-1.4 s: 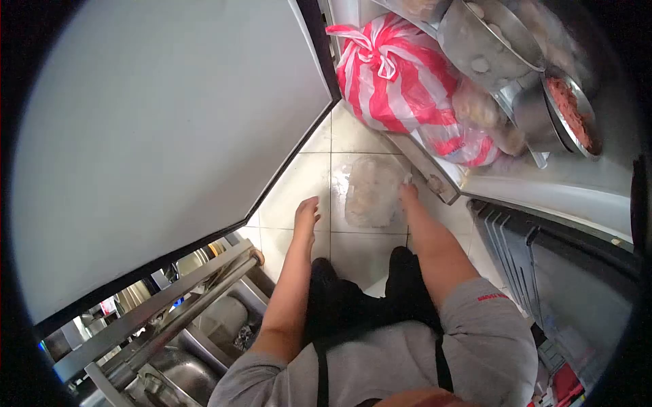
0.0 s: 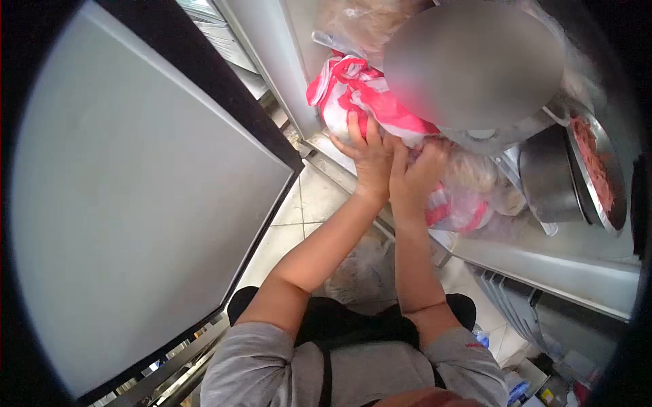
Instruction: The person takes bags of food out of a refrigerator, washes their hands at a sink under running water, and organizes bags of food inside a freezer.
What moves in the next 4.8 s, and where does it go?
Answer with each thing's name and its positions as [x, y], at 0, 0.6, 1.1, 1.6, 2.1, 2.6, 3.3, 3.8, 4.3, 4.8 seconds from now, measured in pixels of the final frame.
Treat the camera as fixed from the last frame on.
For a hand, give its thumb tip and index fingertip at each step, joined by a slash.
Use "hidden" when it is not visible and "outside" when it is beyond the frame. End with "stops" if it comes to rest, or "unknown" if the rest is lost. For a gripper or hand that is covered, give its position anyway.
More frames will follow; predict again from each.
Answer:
large knotted red and white striped bag: [365, 100] [366, 103] [345, 145] [345, 145] [345, 145] [357, 177] [356, 114] [360, 85] [392, 141] [381, 186]
clear plastic bag of pale food: [362, 267] [362, 267] [353, 268] [349, 257] [353, 263] [365, 267] [365, 267] [365, 267] [365, 267] [356, 269]
left hand: [391, 137]/[386, 120] [398, 149]/[396, 122] [334, 259]/[335, 244] [275, 309]/[278, 308] [302, 232]/[302, 225] [294, 147]/[308, 143] [368, 163]/[344, 138] [398, 103]/[391, 97] [397, 148]/[370, 106] [340, 242]/[338, 226]
right hand: [404, 142]/[426, 133] [424, 117]/[431, 110] [392, 253]/[403, 253] [379, 254]/[380, 254] [384, 254]/[392, 250] [339, 214]/[345, 204] [416, 74]/[434, 66] [406, 86]/[413, 79] [369, 214]/[368, 203] [379, 276]/[395, 249]

